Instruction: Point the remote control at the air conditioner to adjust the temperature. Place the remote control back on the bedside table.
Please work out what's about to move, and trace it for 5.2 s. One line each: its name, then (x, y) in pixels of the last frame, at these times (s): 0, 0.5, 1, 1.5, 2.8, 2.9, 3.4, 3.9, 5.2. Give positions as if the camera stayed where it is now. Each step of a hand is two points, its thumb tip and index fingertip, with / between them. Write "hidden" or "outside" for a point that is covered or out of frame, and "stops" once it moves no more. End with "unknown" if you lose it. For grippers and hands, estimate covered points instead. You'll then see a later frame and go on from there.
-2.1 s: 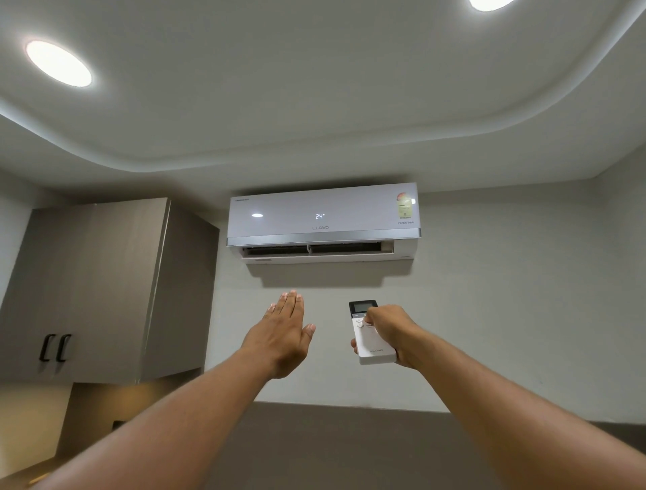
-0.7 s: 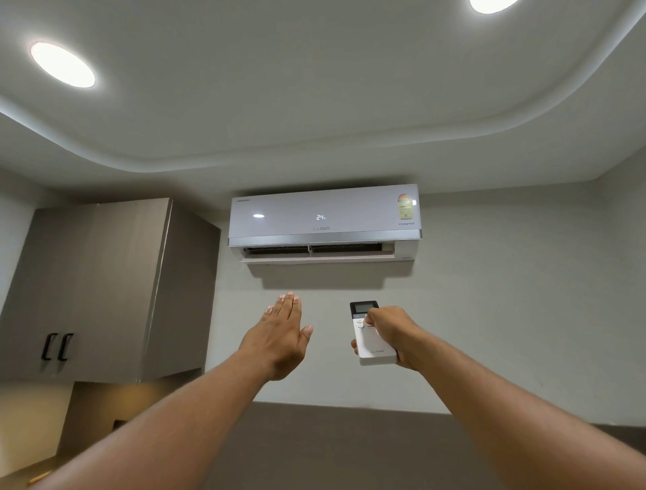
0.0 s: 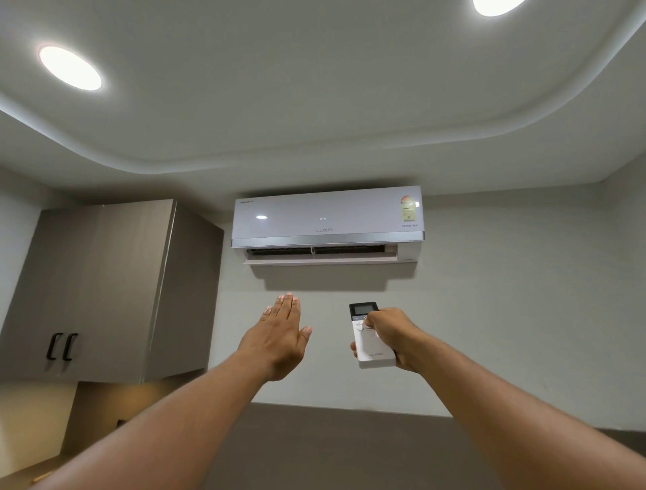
white and black air conditioner remote: (370, 333) (370, 334) (368, 337) (369, 339) (501, 363) (595, 381) hidden hidden hidden
left hand: (307, 325)/(295, 295) (305, 326)/(292, 295) (301, 327)/(289, 296) (297, 326)/(285, 296) (445, 364)/(421, 329) (515, 376)/(485, 338) outside unknown
right hand: (373, 329)/(367, 328) (370, 326)/(368, 326) (369, 328)/(365, 328) (370, 330)/(365, 330) (515, 356)/(509, 354) (593, 369)/(587, 368) unknown

